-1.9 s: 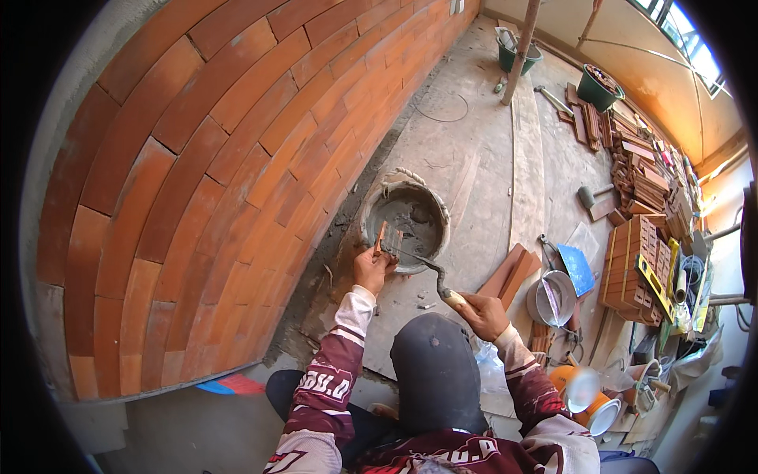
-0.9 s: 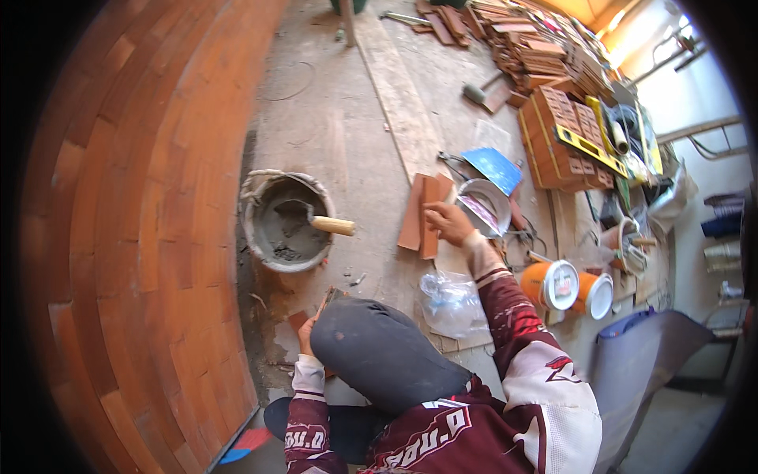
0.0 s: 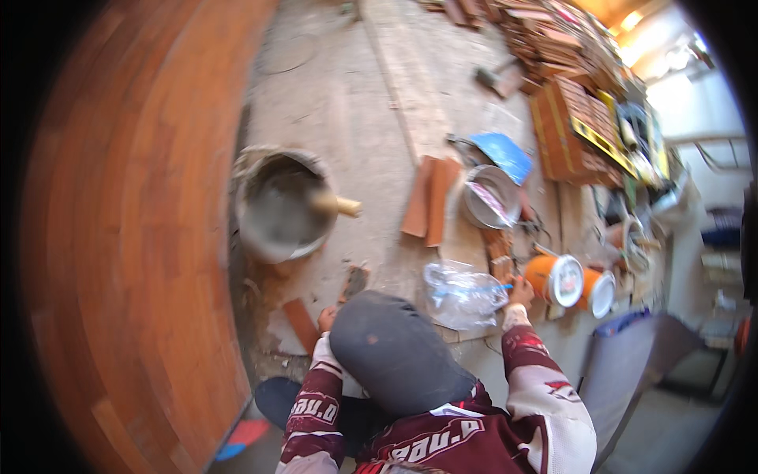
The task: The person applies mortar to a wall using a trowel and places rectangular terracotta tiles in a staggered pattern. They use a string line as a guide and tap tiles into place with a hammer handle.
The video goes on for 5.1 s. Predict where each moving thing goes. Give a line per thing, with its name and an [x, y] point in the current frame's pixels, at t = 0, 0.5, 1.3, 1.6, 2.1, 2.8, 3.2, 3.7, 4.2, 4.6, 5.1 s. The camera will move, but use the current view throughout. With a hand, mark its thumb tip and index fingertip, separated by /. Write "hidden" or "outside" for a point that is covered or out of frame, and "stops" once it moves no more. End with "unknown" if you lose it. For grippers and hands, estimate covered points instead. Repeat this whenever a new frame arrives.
short orange terracotta tile: [503, 270] [523, 233] [250, 314] [263, 332] [274, 340] [273, 343] [272, 350] [287, 310] [251, 336] [226, 377] [247, 395]
long dark terracotta tile: [301, 325] [294, 333] [243, 440] outside outside outside outside [271, 404] [288, 341] [268, 414] [268, 414]
left hand: [341, 320]/[332, 313] [328, 333]/[305, 339] [306, 330]/[270, 326] [284, 360]/[279, 348] [290, 369]/[287, 356] [289, 371]/[287, 359] [289, 376]/[286, 364] [318, 348]/[298, 343] [328, 316]/[300, 319] [259, 321]/[262, 309] [227, 402]/[217, 386]
right hand: [504, 288]/[514, 278] [514, 235]/[540, 218] [245, 339]/[252, 271] [261, 349]/[251, 291] [273, 343]/[259, 306] [272, 344]/[262, 308] [271, 351]/[259, 315] [287, 299]/[280, 295] [273, 334]/[258, 332] [259, 371]/[246, 401] [287, 398]/[260, 386]

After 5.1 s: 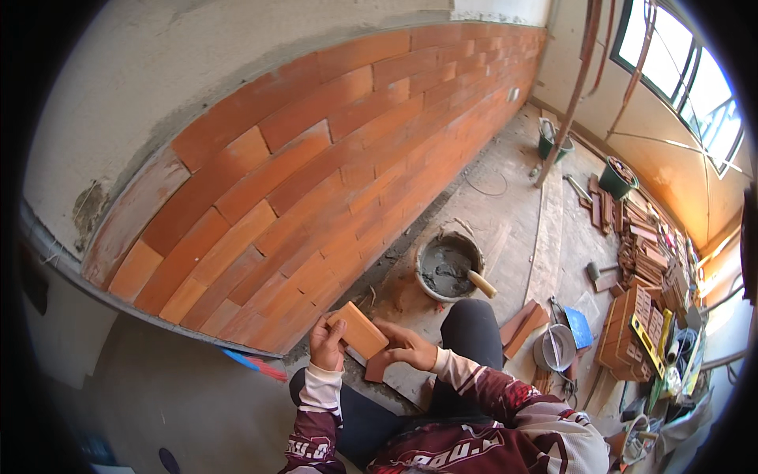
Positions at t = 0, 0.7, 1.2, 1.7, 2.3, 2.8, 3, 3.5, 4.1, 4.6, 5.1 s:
wooden-handled trowel: [470, 276] [474, 276] [449, 244] [460, 261] [458, 273] [467, 282] [482, 266] [483, 260] [480, 275] [462, 273] [444, 255]
short orange terracotta tile: [358, 331] [356, 365] [367, 368] [374, 360] [379, 349] [396, 293] [415, 262] [444, 231] [405, 253] [382, 315] [366, 345]
left hand: [344, 320]/[341, 308] [355, 374]/[362, 364] [359, 381]/[359, 376] [362, 369]/[369, 367] [371, 362]/[375, 358] [388, 300]/[391, 300] [405, 267]/[409, 269] [438, 230]/[442, 231] [391, 263]/[393, 263] [369, 325]/[372, 323] [355, 358]/[359, 353]
right hand: [386, 354]/[375, 332] [476, 281]/[486, 278] [460, 253]/[462, 253] [471, 268]/[470, 266] [463, 277]/[474, 286] [480, 295]/[480, 298] [495, 291]/[492, 287] [488, 292]/[496, 271] [491, 285]/[493, 285] [472, 269]/[481, 271] [450, 259]/[459, 256]

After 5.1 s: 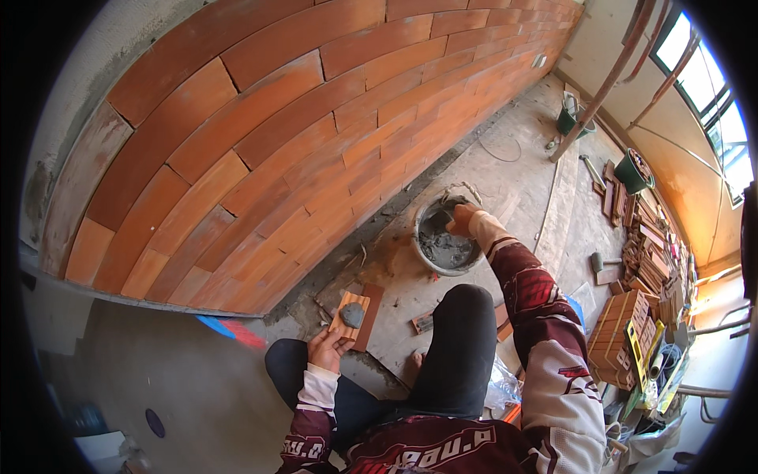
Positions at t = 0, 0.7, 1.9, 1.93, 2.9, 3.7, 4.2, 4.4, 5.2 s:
wooden-handled trowel: [445, 220] [464, 252] [486, 228] [486, 229] [489, 258] [490, 268] [491, 279] [491, 279] hidden
short orange terracotta tile: [349, 315] [384, 261] [437, 177] [436, 176] [444, 201] [385, 233] [302, 274] [292, 295] [110, 173]
left hand: [336, 330]/[340, 324] [372, 271]/[375, 270] [422, 178]/[426, 179] [420, 178]/[423, 179] [434, 211]/[437, 211] [356, 251]/[366, 233] [263, 296]/[282, 273] [243, 310]/[264, 287] unknown
right hand: [451, 226]/[461, 224] [478, 258]/[471, 265] [488, 265]/[498, 252] [490, 266]/[500, 253] [489, 292]/[499, 274] [437, 235]/[429, 195] [340, 276]/[325, 220] [324, 265]/[315, 259] [157, 143]/[137, 132]

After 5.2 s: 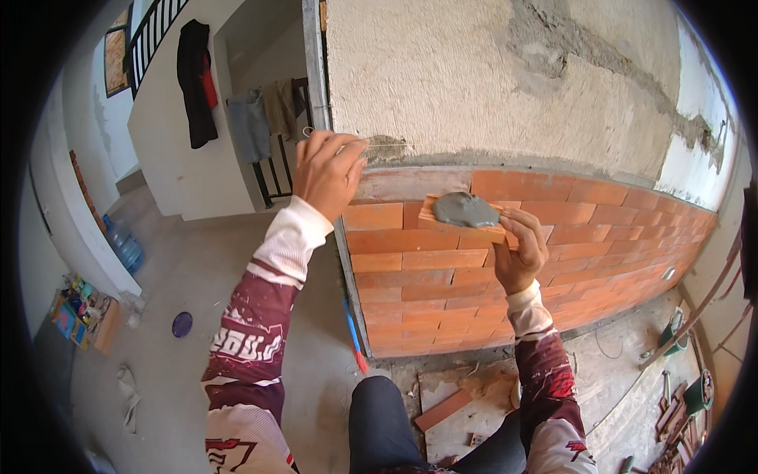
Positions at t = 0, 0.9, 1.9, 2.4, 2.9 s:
short orange terracotta tile: [464, 213] [393, 154] [376, 153] [373, 153] [368, 153]
left hand: [359, 162]/[364, 145] [362, 134]/[360, 136] [345, 173]/[345, 138] [337, 175]/[343, 137] [333, 174]/[338, 137]
right hand: [498, 228]/[504, 220] [419, 158]/[430, 157] [401, 155]/[413, 152] [397, 154]/[410, 155] [394, 155]/[406, 158]

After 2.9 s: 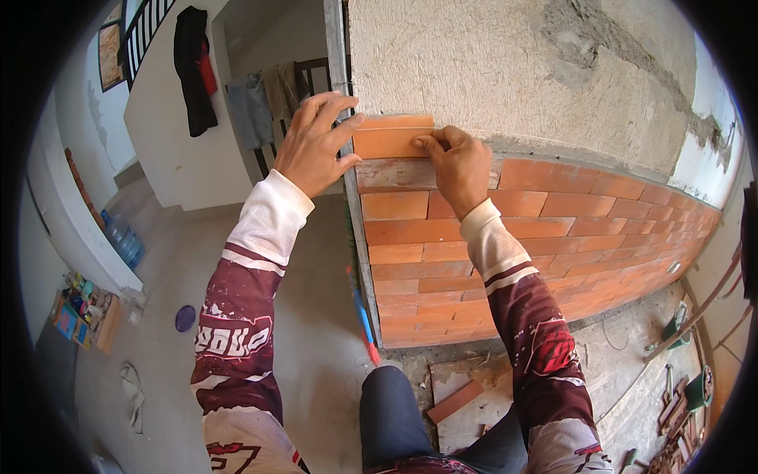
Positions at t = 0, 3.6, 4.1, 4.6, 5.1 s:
right hand: [421, 139]/[433, 143] outside outside outside outside

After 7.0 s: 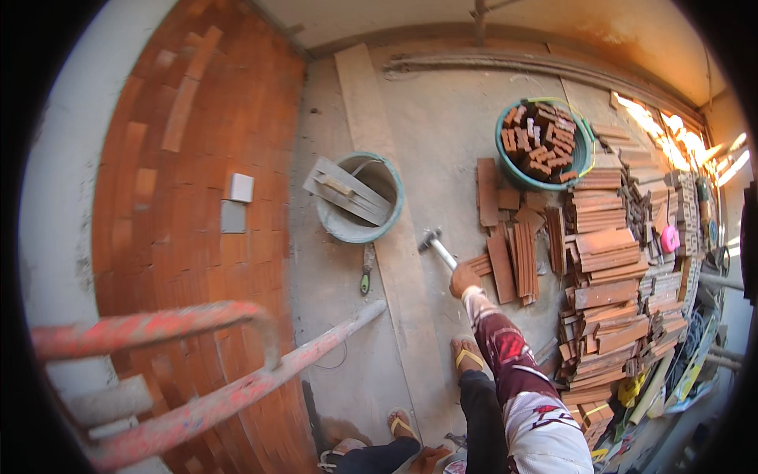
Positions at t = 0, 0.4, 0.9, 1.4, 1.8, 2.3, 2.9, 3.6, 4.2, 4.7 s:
white-handled hammer: [442, 251] [367, 430] outside outside outside outside outside outside stops
left hand: outside outside/[362, 470] outside outside outside outside outside outside stops
right hand: [457, 275]/[460, 273] [400, 442]/[408, 429] outside outside outside outside outside outside outside outside

